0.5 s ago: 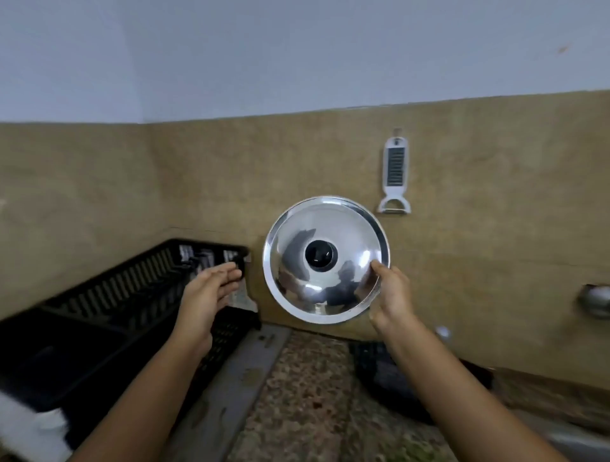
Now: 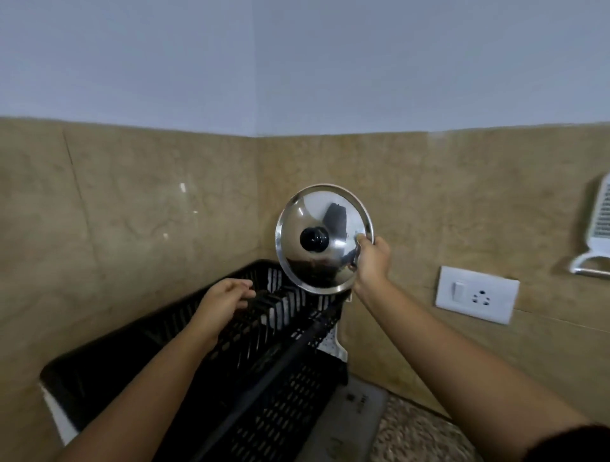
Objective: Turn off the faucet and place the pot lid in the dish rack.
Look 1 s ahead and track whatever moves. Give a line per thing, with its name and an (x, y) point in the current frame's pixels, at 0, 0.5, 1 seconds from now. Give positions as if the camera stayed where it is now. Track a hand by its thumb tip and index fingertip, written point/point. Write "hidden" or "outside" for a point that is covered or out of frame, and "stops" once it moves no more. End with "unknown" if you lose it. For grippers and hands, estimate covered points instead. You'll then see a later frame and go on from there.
round steel pot lid with black knob: (323, 239) (295, 261) (295, 269)
right hand: (359, 237)/(357, 240) (324, 254)/(323, 255) (321, 258)/(320, 263)

